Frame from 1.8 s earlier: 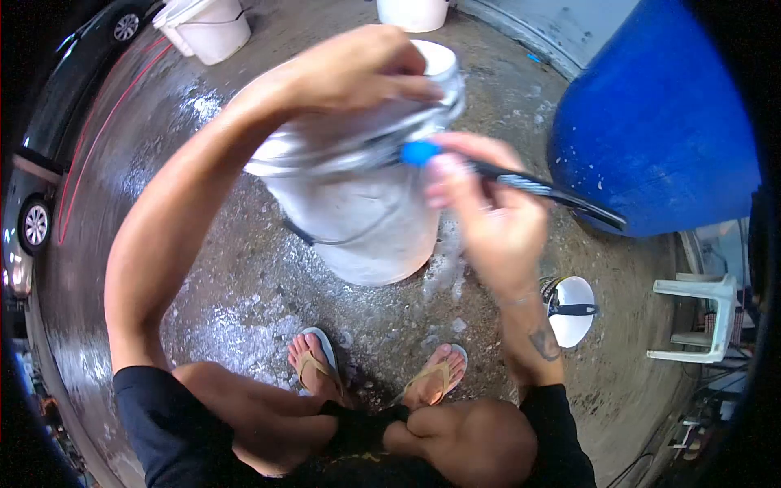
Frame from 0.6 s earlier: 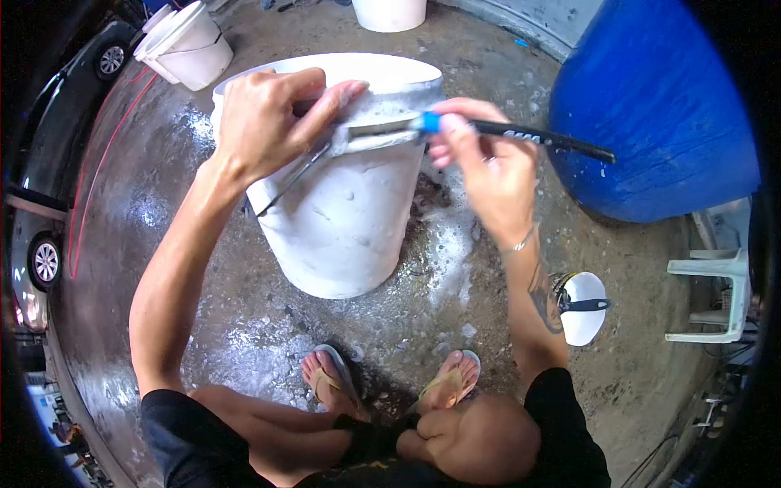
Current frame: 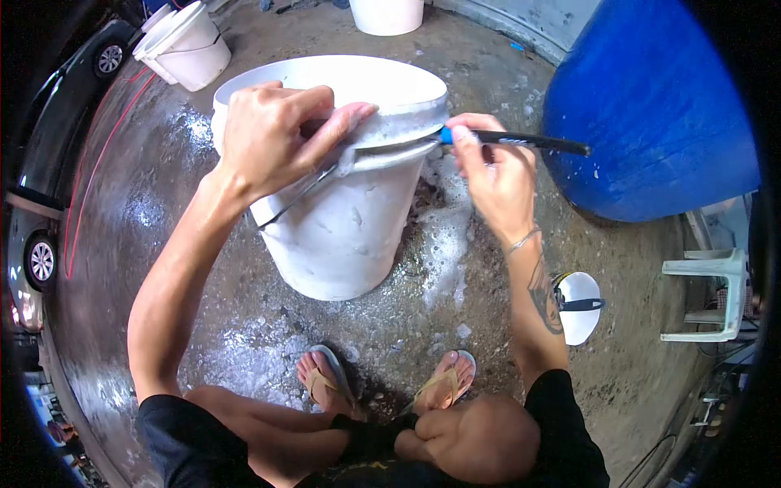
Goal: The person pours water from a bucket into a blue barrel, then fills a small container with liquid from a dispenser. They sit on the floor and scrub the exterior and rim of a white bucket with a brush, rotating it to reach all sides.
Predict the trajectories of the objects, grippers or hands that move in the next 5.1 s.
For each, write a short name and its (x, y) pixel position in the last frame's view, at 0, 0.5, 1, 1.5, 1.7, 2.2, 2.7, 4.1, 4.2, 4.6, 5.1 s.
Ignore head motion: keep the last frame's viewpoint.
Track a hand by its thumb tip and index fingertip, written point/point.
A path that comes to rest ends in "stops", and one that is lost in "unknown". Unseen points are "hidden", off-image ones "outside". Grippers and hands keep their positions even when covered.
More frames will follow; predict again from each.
large white plastic bucket: (332, 183) (331, 182) (335, 176) (350, 156) (350, 155) (352, 153) (350, 154) (349, 170) stops
black detailing brush with blue collar: (498, 138) (493, 158) (448, 167) (490, 112) (489, 111) (478, 90) (477, 106) (497, 129) (527, 144) (501, 156) (499, 164)
left hand: (345, 107)/(318, 120) (354, 110)/(312, 126) (362, 72)/(319, 89) (410, 33)/(373, 48) (415, 40)/(383, 45) (428, 35)/(387, 45) (420, 32)/(382, 44) (414, 70)/(370, 80) (405, 66)/(364, 82) (415, 72)/(368, 86) (359, 75)/(312, 93)
right hand: (458, 129)/(455, 127) (459, 137)/(457, 128) (425, 134)/(419, 126) (465, 89)/(456, 88) (463, 81)/(446, 79) (441, 57)/(418, 60) (438, 68)/(420, 73) (436, 108)/(422, 124) (481, 118)/(464, 135) (440, 125)/(441, 134) (464, 129)/(467, 139)

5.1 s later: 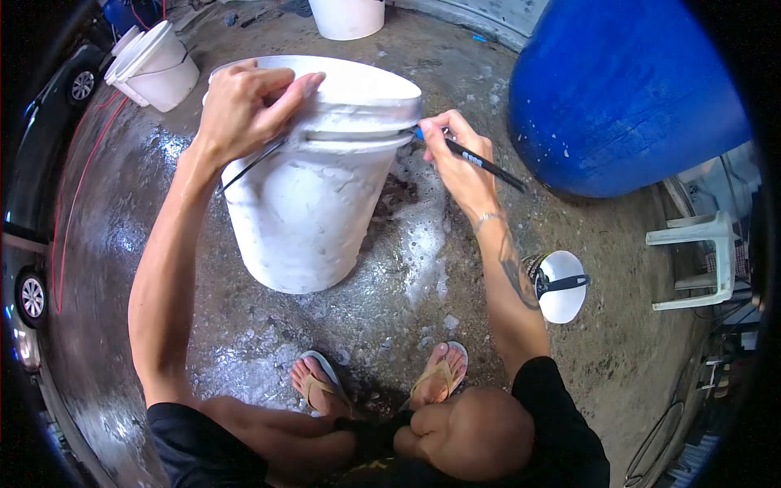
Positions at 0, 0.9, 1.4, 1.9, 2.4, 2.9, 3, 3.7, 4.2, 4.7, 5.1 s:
large white plastic bucket: (311, 174) (278, 185) (290, 192) (316, 187) (401, 220) (407, 214) (410, 214) (426, 221) (430, 225) (424, 232) (421, 238)
black detailing brush with blue collar: (461, 151) (427, 138) (396, 135) (539, 275) (538, 276) (591, 288) (615, 280) (579, 177) (563, 181) (531, 188) (549, 257)
left hand: (315, 81)/(274, 103) (213, 116)/(190, 138) (294, 81)/(272, 58) (307, 64)/(287, 31) (361, 98)/(343, 48) (417, 70)/(405, 66) (429, 73)/(415, 65) (483, 87)/(456, 87) (501, 108)/(487, 106) (505, 121)/(493, 118) (493, 139)/(476, 131)
right hand: (423, 121)/(428, 131) (382, 113)/(392, 123) (376, 132)/(381, 128) (543, 289)/(547, 288) (533, 304)/(534, 303) (575, 290)/(579, 295) (598, 267)/(593, 262) (552, 140)/(531, 144) (514, 137)/(497, 140) (463, 148)/(460, 150) (512, 201)/(509, 196)

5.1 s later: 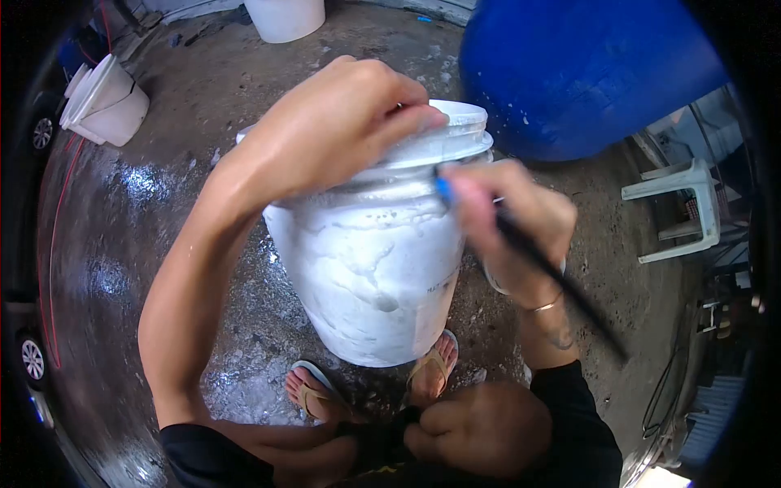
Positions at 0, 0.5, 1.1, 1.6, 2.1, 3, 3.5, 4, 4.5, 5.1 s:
large white plastic bucket: (370, 238) (357, 251) (352, 250) (325, 240) (331, 228) (335, 237) (316, 240) (323, 243) (287, 221) (290, 208)
black detailing brush with blue collar: (512, 238) (531, 232) (554, 193) (415, 225) (453, 138) (483, 190) (448, 149) (396, 224) (541, 202) (518, 269)
left hand: (431, 118)/(413, 113) (444, 141)/(422, 130) (421, 137)/(395, 134) (349, 84)/(323, 106) (317, 83)/(298, 114) (306, 106)/(290, 144) (247, 110)/(242, 142) (282, 96)/(259, 136) (188, 103)/(187, 124) (243, 66)/(235, 66)
right hand: (461, 183)/(458, 178) (470, 182)/(456, 190) (510, 148)/(499, 161) (356, 179)/(351, 161) (407, 114)/(408, 128) (423, 152)/(416, 169) (418, 123)/(420, 144) (299, 188)/(307, 184) (514, 168)/(522, 165) (514, 285)/(514, 285)

